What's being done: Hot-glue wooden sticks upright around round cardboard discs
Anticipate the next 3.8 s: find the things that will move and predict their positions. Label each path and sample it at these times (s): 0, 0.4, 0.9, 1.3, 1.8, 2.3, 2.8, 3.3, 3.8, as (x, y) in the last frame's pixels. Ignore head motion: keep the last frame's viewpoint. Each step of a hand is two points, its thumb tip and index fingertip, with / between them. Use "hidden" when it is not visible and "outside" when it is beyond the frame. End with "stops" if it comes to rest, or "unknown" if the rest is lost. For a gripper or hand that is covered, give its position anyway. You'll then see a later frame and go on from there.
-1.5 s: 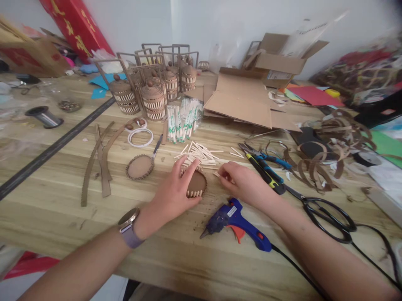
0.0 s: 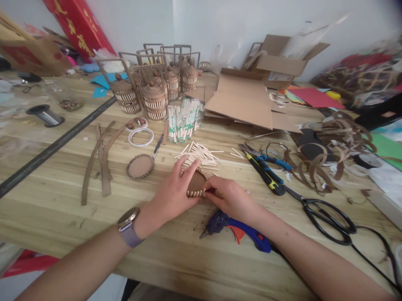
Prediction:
blue hot glue gun: (234, 222) (234, 222) (234, 222) (238, 211) (255, 199) (246, 202) (240, 204) stops
right hand: (205, 193)/(204, 196) (205, 194)/(203, 191) (245, 232)/(254, 229) (251, 227)/(256, 220) (249, 215)/(248, 214) (235, 208)/(237, 216) (230, 209)/(222, 202) (231, 208)/(223, 206) (231, 208)/(221, 201)

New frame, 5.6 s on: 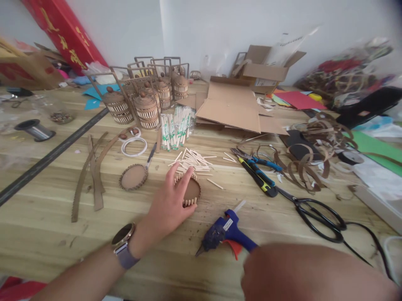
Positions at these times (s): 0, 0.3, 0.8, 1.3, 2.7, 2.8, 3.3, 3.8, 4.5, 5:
blue hot glue gun: (230, 232) (230, 232) (230, 232) (230, 232) (230, 232) (230, 232) (240, 210) (241, 198) (235, 206) (233, 206)
short wooden stick: (215, 184) (212, 182) (209, 197) (199, 199) hidden hidden hidden hidden hidden hidden
right hand: outside (218, 183)/(211, 178) (213, 196)/(208, 198) (203, 200)/(198, 202) (213, 202)/(215, 201) (228, 223)/(239, 226) (250, 229)/(250, 224) (228, 206)/(228, 209) (226, 213)/(224, 214) (225, 213)/(223, 214)

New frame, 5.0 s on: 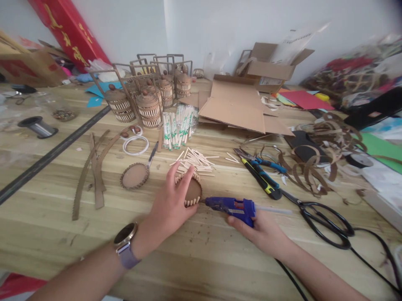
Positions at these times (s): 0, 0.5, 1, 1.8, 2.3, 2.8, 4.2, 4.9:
blue hot glue gun: (236, 208) (236, 208) (236, 208) (235, 208) (240, 224) (234, 224) stops
right hand: (227, 215)/(225, 216) (227, 214)/(223, 214) (226, 215)/(221, 210) (226, 215)/(219, 209) (236, 223)/(246, 244) (223, 185)/(224, 190) (204, 198)/(201, 201) (202, 200)/(202, 203)

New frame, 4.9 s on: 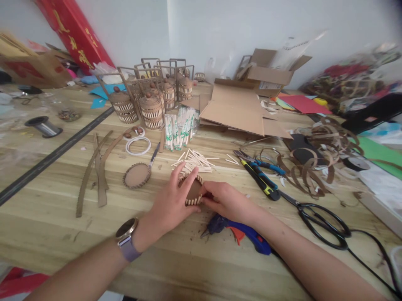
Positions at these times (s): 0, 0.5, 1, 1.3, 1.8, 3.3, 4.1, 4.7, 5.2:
blue hot glue gun: (234, 225) (234, 225) (239, 216) (255, 202) (242, 205) (236, 207) (242, 213) (234, 222) (234, 222)
right hand: (203, 200)/(203, 203) (237, 219)/(248, 223) (251, 229)/(245, 217) (251, 216)/(246, 215) (230, 212)/(224, 209) (227, 212)/(220, 207) (237, 218)/(241, 237) (220, 177)/(217, 180) (212, 177)/(211, 180)

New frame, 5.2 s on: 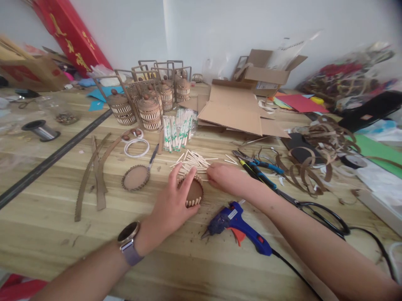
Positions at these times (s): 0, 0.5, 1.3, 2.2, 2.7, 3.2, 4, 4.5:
blue hot glue gun: (234, 222) (234, 222) (234, 222) (234, 222) (234, 222) (242, 204) (243, 207) (238, 210)
short wooden stick: hidden (209, 196) (203, 199) (201, 200) hidden hidden hidden hidden
right hand: (211, 178)/(211, 180) (212, 198)/(211, 196) (206, 202)/(206, 202) (204, 200)/(205, 201) (243, 224)/(255, 226) (251, 223)/(250, 213) (229, 213)/(226, 213) (226, 215)/(220, 209)

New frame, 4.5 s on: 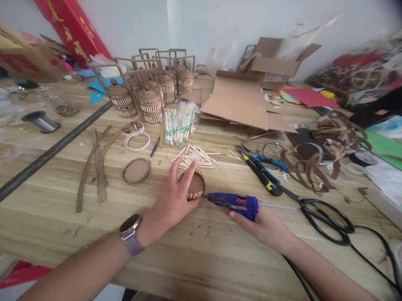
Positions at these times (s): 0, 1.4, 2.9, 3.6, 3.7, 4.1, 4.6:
blue hot glue gun: (239, 205) (239, 205) (235, 220) stops
short wooden stick: hidden hidden (210, 172) (206, 194) stops
right hand: (227, 210)/(221, 204) (228, 210)/(223, 205) (215, 171)/(215, 174) (208, 194)/(206, 195) stops

